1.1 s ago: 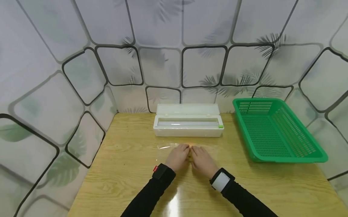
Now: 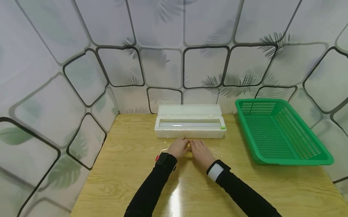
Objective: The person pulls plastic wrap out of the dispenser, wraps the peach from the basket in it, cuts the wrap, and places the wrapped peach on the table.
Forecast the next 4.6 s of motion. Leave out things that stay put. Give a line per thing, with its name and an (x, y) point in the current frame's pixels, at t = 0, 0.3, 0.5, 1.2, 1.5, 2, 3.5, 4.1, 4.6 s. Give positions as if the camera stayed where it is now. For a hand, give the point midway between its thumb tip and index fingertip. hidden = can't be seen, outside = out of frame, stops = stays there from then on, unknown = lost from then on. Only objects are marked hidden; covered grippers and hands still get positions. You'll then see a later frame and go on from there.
yellow peach: (189, 150) (188, 148) (188, 147) (190, 144) stops
clear plastic wrap sheet: (189, 149) (188, 148) (188, 146) (190, 143) stops
right hand: (191, 150) (191, 146) stops

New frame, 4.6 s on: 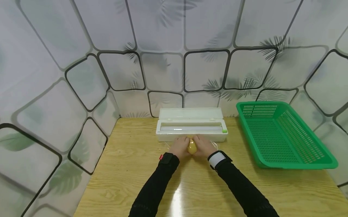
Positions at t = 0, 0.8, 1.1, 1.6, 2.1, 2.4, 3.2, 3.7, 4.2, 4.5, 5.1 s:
left hand: (190, 147) (190, 148) (190, 149) (192, 147) (191, 145) (191, 145) (179, 149) (177, 147) (185, 138) (190, 139) (210, 136)
right hand: (192, 147) (192, 148) (193, 147) (193, 146) (193, 146) (193, 146) (203, 147) (215, 141) (221, 130) stops

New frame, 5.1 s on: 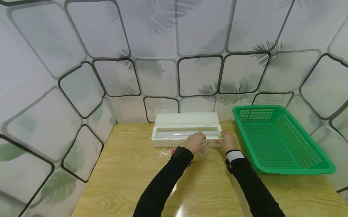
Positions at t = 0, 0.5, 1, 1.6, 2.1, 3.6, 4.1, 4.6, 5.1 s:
left hand: (206, 141) (216, 139) (219, 136) (219, 136) (218, 137) (204, 137) (193, 136) (186, 137) (173, 138)

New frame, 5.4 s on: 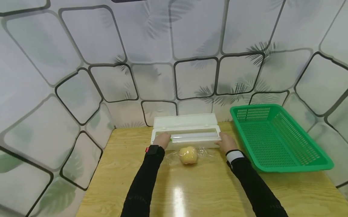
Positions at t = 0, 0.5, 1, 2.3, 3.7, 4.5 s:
clear plastic wrap sheet: (188, 154) (188, 154) (188, 154) (188, 154) (188, 154) (181, 156)
small green slide cutter: (171, 140) (169, 140) (167, 140) (156, 141) hidden (153, 141)
left hand: (168, 140) (168, 141) (166, 141) (154, 141) (170, 141) (185, 148)
right hand: (217, 138) (217, 138) (217, 137) (218, 137) (214, 133) (191, 147)

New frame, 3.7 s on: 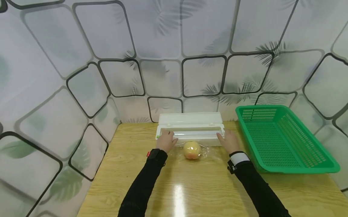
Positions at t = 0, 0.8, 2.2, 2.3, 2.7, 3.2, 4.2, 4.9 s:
yellow peach: (192, 150) (193, 151) (191, 159) (191, 159) (191, 158) (191, 146) (180, 143) (176, 145)
clear plastic wrap sheet: (191, 151) (191, 151) (188, 158) (188, 158) (186, 158) (186, 145) (176, 143) (176, 146)
left hand: (175, 137) (190, 145) (189, 165) (189, 166) (187, 166) (188, 152) (178, 142) (174, 145)
right hand: (219, 131) (196, 145) (191, 159) (190, 160) (191, 158) (192, 148) (201, 140) (209, 146)

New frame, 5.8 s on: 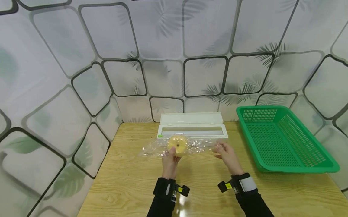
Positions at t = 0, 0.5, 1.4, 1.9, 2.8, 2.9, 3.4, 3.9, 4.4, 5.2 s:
yellow peach: (178, 145) (179, 147) (178, 147) (179, 147) (184, 148) (185, 148) (188, 148) (188, 148) (187, 148) (191, 150)
left hand: (176, 146) (178, 148) (176, 148) (178, 148) (184, 148) (185, 148) (188, 147) (188, 147) (187, 147) (191, 149)
right hand: (215, 142) (213, 147) (211, 146) (211, 148) (204, 149) (203, 149) (198, 150) stops

